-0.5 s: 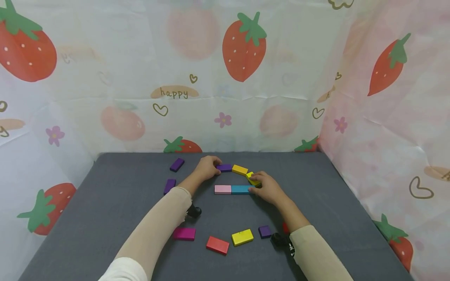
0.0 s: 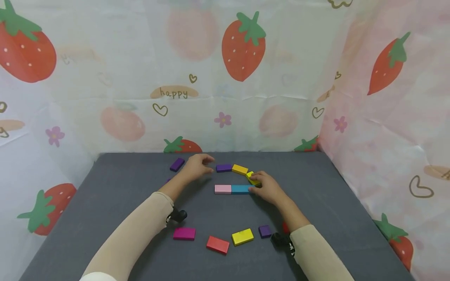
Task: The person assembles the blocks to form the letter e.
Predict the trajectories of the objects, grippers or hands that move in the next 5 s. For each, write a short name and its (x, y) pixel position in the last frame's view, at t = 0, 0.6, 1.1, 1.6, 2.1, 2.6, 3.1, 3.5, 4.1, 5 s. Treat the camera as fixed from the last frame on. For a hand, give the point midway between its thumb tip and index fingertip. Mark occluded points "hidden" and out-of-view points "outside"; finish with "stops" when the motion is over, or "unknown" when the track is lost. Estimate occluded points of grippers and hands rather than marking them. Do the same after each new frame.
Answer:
purple rectangular block: (177, 165) (177, 165) (177, 165) (177, 165) (177, 164) (178, 164) (177, 164) (177, 162) (188, 163) (203, 168)
left hand: (211, 163) (190, 161) (175, 159) (172, 162) (175, 163) (176, 164) (175, 164) (175, 162) (185, 163) (200, 168)

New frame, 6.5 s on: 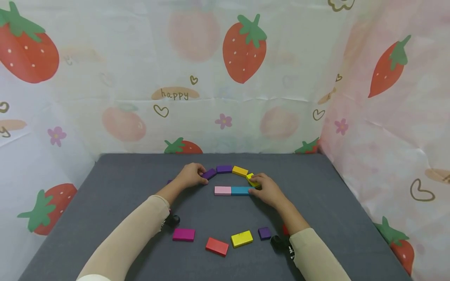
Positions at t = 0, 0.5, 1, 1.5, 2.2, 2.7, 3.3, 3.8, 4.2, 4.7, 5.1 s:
left hand: (205, 175) (205, 175) (205, 176) (205, 176) (206, 175) (206, 175) (206, 175) (205, 175) (203, 171) (192, 168) (181, 168)

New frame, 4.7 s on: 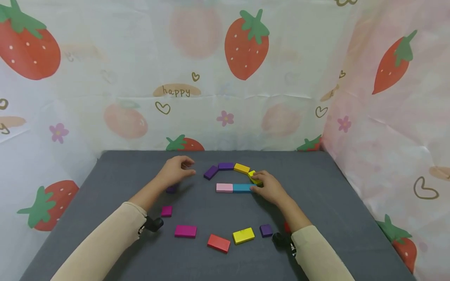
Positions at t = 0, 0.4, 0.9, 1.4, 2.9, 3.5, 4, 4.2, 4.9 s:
purple rectangular block: (172, 189) (172, 189) (172, 189) (171, 185) (180, 184) (191, 185) (199, 186) (201, 187) (202, 188)
left hand: (194, 165) (183, 166) (177, 174) (173, 178) (181, 179) (192, 180) (197, 181) (199, 182) (201, 183)

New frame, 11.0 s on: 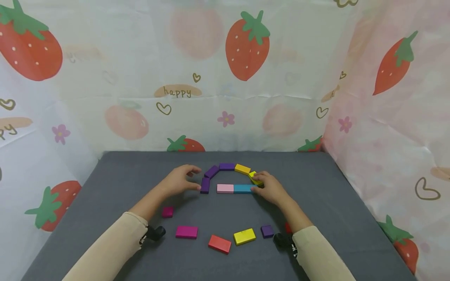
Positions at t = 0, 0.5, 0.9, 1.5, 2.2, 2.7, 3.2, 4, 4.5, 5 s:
small magenta square block: (168, 212) (168, 212) (168, 212) (168, 212) (168, 212) (168, 212) (168, 211) (176, 203) (185, 191) (192, 182)
left hand: (200, 176) (187, 182) (177, 192) (171, 201) (170, 207) (171, 207) (171, 206) (178, 200) (187, 189) (193, 181)

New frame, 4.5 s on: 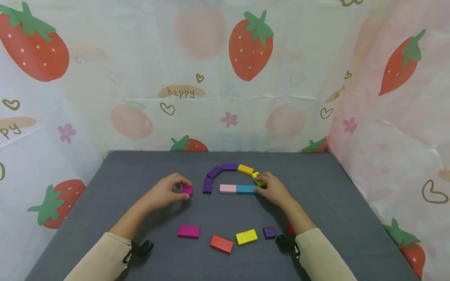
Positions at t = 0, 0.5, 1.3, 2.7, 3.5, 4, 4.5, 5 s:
small magenta square block: (188, 191) (195, 182) (210, 179) (215, 186) stops
left hand: (189, 189) (196, 181) (211, 177) (215, 183) (215, 184) (215, 185) (215, 185) (212, 179)

